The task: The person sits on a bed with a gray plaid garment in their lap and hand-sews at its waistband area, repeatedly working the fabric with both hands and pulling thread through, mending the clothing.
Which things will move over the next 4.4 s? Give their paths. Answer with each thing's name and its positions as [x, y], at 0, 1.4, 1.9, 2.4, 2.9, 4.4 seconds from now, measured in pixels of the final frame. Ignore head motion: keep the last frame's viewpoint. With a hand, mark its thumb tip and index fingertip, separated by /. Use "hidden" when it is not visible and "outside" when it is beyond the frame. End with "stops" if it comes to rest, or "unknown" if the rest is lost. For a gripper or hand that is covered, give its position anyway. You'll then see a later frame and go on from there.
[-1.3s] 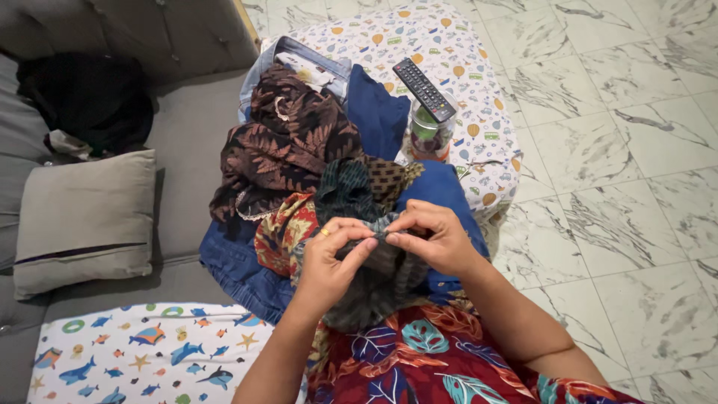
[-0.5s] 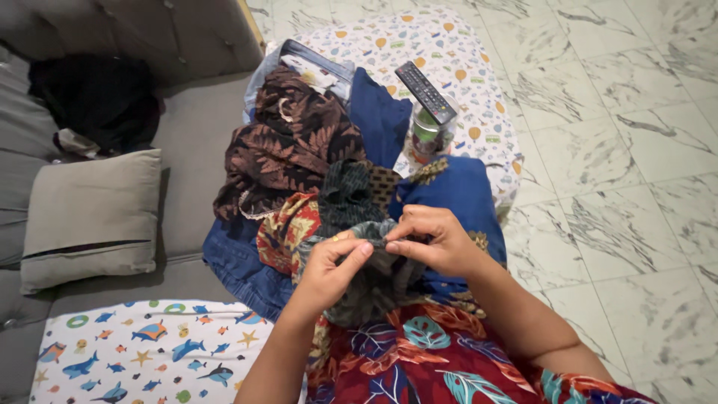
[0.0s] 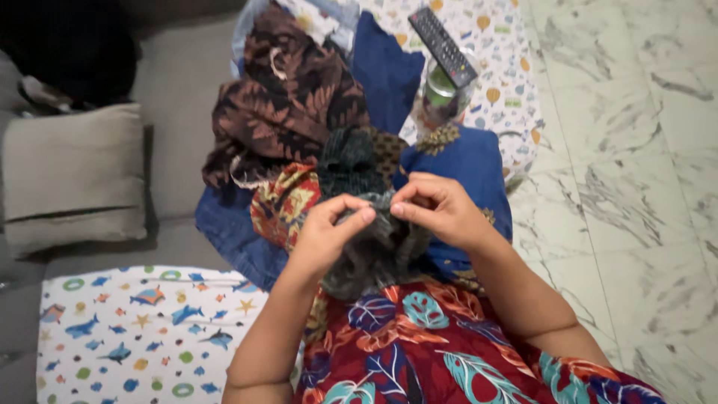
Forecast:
gray plaid garment: [370, 241] [378, 245] [389, 271] [380, 277] [381, 267] [357, 244]
left hand: [368, 218]/[370, 214] [370, 219]/[370, 217] [384, 243]/[384, 244] [367, 255]/[370, 247] [366, 266]/[370, 259] [334, 186]/[343, 184]
right hand: [398, 211]/[398, 211] [443, 189]/[427, 186] [472, 211]/[463, 212] [476, 235]/[471, 235] [498, 250]/[494, 250] [364, 185]/[352, 177]

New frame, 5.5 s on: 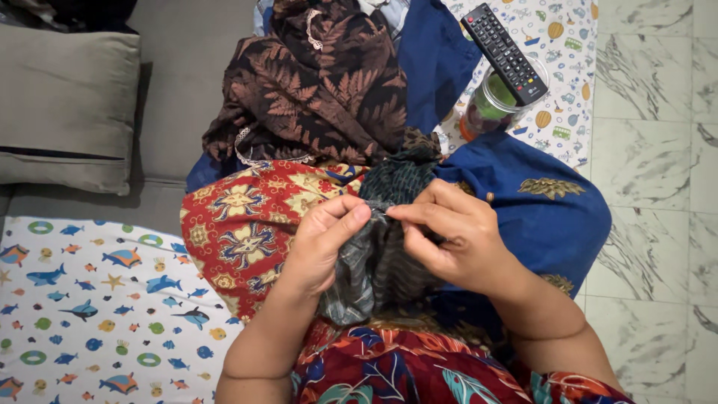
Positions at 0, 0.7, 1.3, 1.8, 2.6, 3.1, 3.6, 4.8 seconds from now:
gray plaid garment: [379, 260] [385, 263] [396, 262] [395, 258] [396, 267] [379, 235] [360, 230] [384, 256]
sewing needle with thread: [381, 212] [394, 206] [396, 203] [394, 202] hidden hidden hidden hidden
left hand: [362, 212]/[369, 213] [375, 215]/[378, 208] [378, 209]/[380, 207] [374, 208]/[385, 203] [376, 171]/[386, 167] [322, 147]/[329, 148] [276, 146]/[285, 140] [383, 200]/[387, 193]
right hand: [409, 224]/[392, 208] [410, 221]/[406, 203] [409, 207]/[406, 202] [408, 204]/[406, 202] [404, 191]/[394, 174] [502, 202]/[500, 197] outside [422, 200]/[419, 199]

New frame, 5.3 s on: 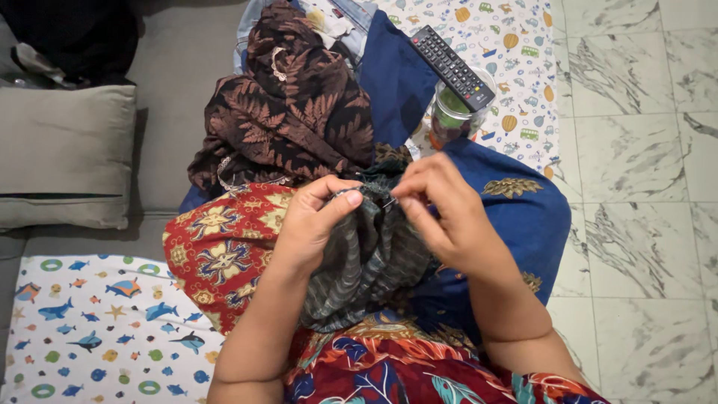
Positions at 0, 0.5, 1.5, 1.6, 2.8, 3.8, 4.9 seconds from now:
gray plaid garment: [365, 256] [365, 253] [370, 254] [371, 257] [356, 242] [362, 258] [368, 256]
sewing needle with thread: [389, 203] [374, 191] [379, 195] [379, 196] hidden [361, 203] [367, 212]
left hand: [355, 198]/[359, 191] [352, 194]/[356, 190] [364, 202]/[370, 195] [364, 204]/[373, 196] [291, 165]/[295, 165] [347, 211]/[353, 212] [351, 217]/[359, 219]
right hand: [406, 201]/[402, 193] [396, 206]/[383, 189] [392, 198]/[389, 194] [392, 198]/[388, 195] [664, 159]/[640, 165] [386, 214]/[372, 199] [381, 215]/[377, 207]

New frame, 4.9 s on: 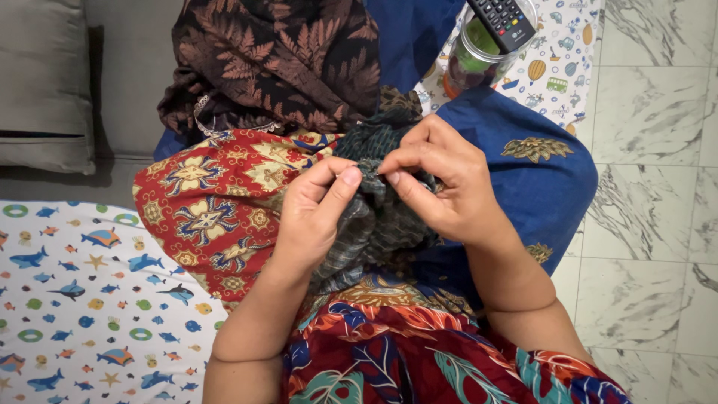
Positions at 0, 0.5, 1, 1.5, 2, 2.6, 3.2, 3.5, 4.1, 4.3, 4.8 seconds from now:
gray plaid garment: [372, 222] [370, 227] [357, 200] [352, 202] [376, 224] [374, 224] [383, 231] [384, 230] [384, 221] [381, 220] [374, 215]
sewing needle with thread: [375, 172] hidden hidden hidden hidden hidden hidden hidden hidden hidden [391, 171]
left hand: [353, 174]/[362, 177] [364, 169]/[370, 171] [286, 140]/[295, 137] [274, 140]/[282, 141] [362, 190]/[363, 184] [357, 188]/[361, 187] [364, 194]/[360, 176] [360, 192]/[357, 183] [367, 184]/[371, 178] [364, 174]/[370, 168] [357, 165]/[358, 171]
right hand: [391, 176]/[388, 166] [386, 178]/[385, 167] [654, 128]/[641, 125] outside/[712, 143] [393, 175]/[392, 178] [401, 172]/[403, 181] [401, 167]/[403, 174] [398, 171]/[401, 176] [400, 172]/[399, 172] [432, 151]/[428, 141] [412, 186]/[401, 170]

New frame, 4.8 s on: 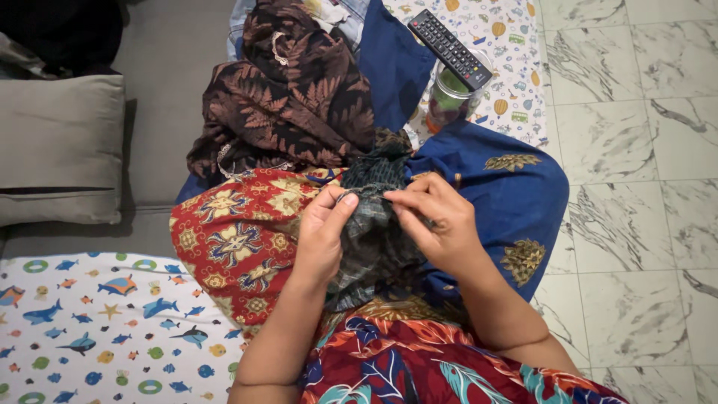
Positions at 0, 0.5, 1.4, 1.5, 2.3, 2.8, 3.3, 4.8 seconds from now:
sewing needle with thread: [380, 196] [375, 192] [365, 184] [363, 182] hidden hidden hidden [356, 175]
left hand: [351, 199]/[353, 203] [360, 197]/[368, 188] [346, 190]/[346, 193] [343, 188]/[342, 193] [351, 186]/[352, 178] [352, 180]/[348, 175] [340, 174]/[336, 173] [339, 181]/[333, 181]
right hand: [399, 209]/[388, 194] [402, 203]/[391, 187] [378, 185]/[374, 181] [380, 184]/[374, 179] [384, 184]/[383, 179] [374, 190]/[372, 175] [444, 171]/[444, 169] [379, 188]/[366, 171]

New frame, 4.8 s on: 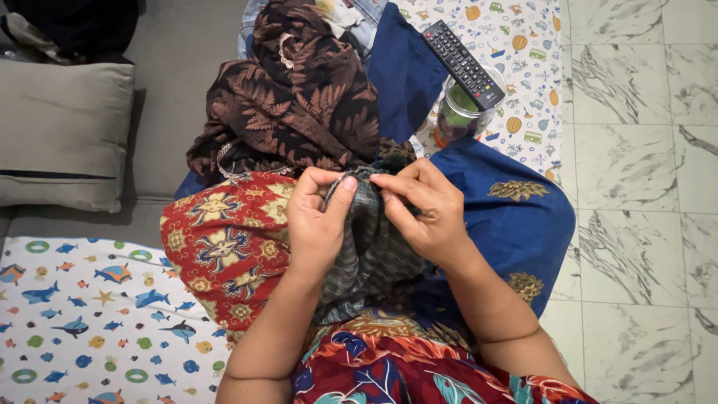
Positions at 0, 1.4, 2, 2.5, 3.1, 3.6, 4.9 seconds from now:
sewing needle with thread: [367, 178] [381, 186] [378, 188] [379, 188] [384, 193] [385, 187] hidden
left hand: [349, 183]/[343, 181] [366, 193]/[367, 188] [361, 192]/[371, 189] [362, 192]/[372, 189] [353, 184]/[362, 187] [355, 186]/[366, 189] [375, 194]/[367, 185]
right hand: [388, 192]/[377, 175] [395, 189]/[393, 184] [393, 190]/[390, 186] [392, 190]/[389, 186] [402, 195]/[396, 189] [406, 192]/[402, 182] [394, 193]/[393, 184]

